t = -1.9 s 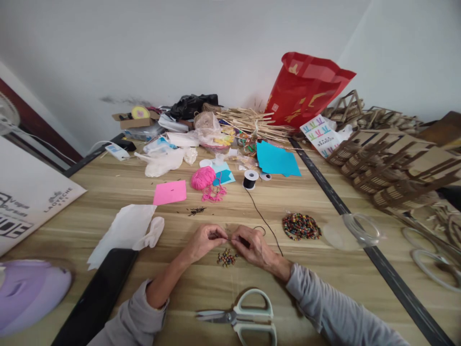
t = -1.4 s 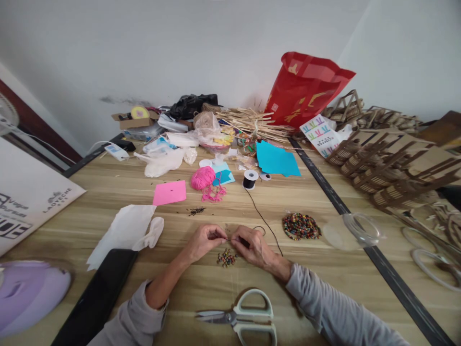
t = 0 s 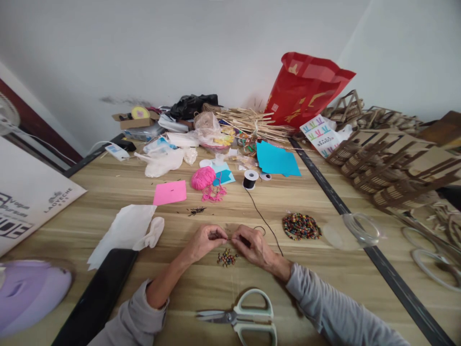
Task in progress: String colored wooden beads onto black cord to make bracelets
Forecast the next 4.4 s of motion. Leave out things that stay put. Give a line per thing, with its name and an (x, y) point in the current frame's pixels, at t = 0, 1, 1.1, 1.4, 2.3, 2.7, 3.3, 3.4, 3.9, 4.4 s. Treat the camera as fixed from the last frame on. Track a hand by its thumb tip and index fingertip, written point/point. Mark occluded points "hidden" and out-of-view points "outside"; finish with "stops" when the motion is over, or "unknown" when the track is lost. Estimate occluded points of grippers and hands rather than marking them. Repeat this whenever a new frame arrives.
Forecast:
right hand: (234, 239)/(234, 244) (234, 241)/(233, 245) (234, 240)/(234, 245) (234, 240)/(234, 246) (233, 241)/(232, 245) (231, 243)/(231, 245) (230, 247)/(230, 247) (231, 245)/(231, 245) (238, 240)/(234, 229) (231, 246)/(230, 246)

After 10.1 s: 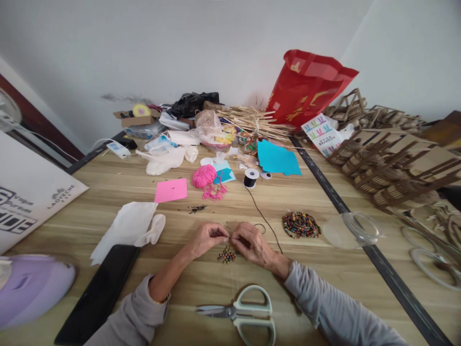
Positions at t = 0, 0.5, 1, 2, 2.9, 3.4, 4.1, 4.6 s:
thin beading cord: (231, 237) (231, 238) (231, 240) (232, 234) (231, 239) (231, 239) (235, 232) (240, 227)
left hand: (228, 241)/(228, 239) (229, 241)/(228, 240) (230, 242)/(229, 240) (229, 237)/(225, 238) (229, 240)/(227, 241) (229, 240)/(228, 241) (234, 249)/(235, 251) (236, 253)/(238, 255)
right hand: (234, 240)/(234, 244) (234, 240)/(234, 244) (231, 242)/(233, 244) (242, 237)/(236, 234) (232, 241)/(230, 242) (233, 240)/(231, 242) (237, 232)/(237, 237) (242, 224)/(242, 227)

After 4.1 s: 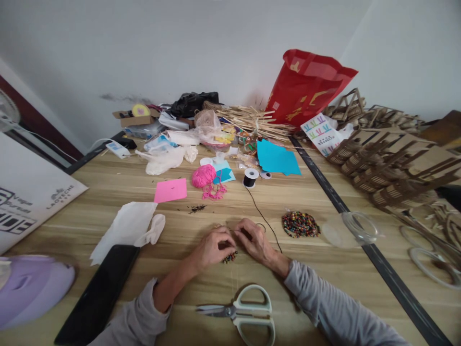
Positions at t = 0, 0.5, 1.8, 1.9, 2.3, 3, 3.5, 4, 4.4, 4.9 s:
thin beading cord: (235, 232) (239, 227) (243, 223) (243, 223) (241, 224) (234, 229) (233, 230) stops
small wooden bead: hidden hidden hidden hidden (229, 243) (231, 230) stops
left hand: (233, 249)/(234, 250) (236, 252)/(237, 255) (228, 245)/(230, 249) (229, 246)/(230, 250) (228, 243)/(230, 246) (231, 233)/(230, 230) stops
right hand: (237, 232)/(237, 237) (241, 223)/(242, 227) (244, 218)/(244, 222) (244, 218)/(244, 223) (242, 221)/(242, 226) (237, 229)/(237, 235) (237, 232)/(236, 237) stops

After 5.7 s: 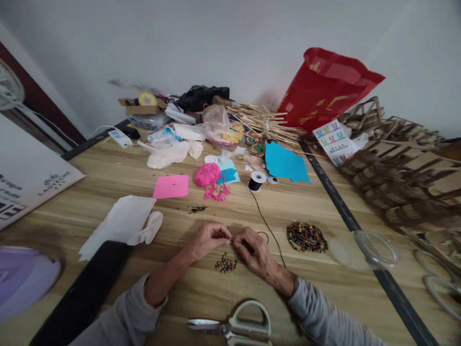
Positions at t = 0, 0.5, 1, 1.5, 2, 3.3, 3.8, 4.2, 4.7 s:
thin beading cord: (233, 241) (234, 240) (234, 240) (234, 241) (232, 243) (234, 241) (233, 244) (234, 243) (247, 232)
left hand: (232, 244)/(231, 240) (232, 244)/(231, 241) (231, 243)/(230, 239) (232, 244)/(231, 240) (233, 247)/(231, 242) (232, 242)/(230, 243) (233, 243)/(230, 243) (232, 244)/(231, 246) (225, 255)/(226, 257)
right hand: (237, 243)/(236, 248) (237, 243)/(236, 248) (238, 242)/(237, 247) (237, 242)/(236, 248) (235, 245)/(234, 248) (238, 243)/(237, 244) (234, 248)/(233, 246) (236, 244)/(234, 248) (249, 227)/(248, 230)

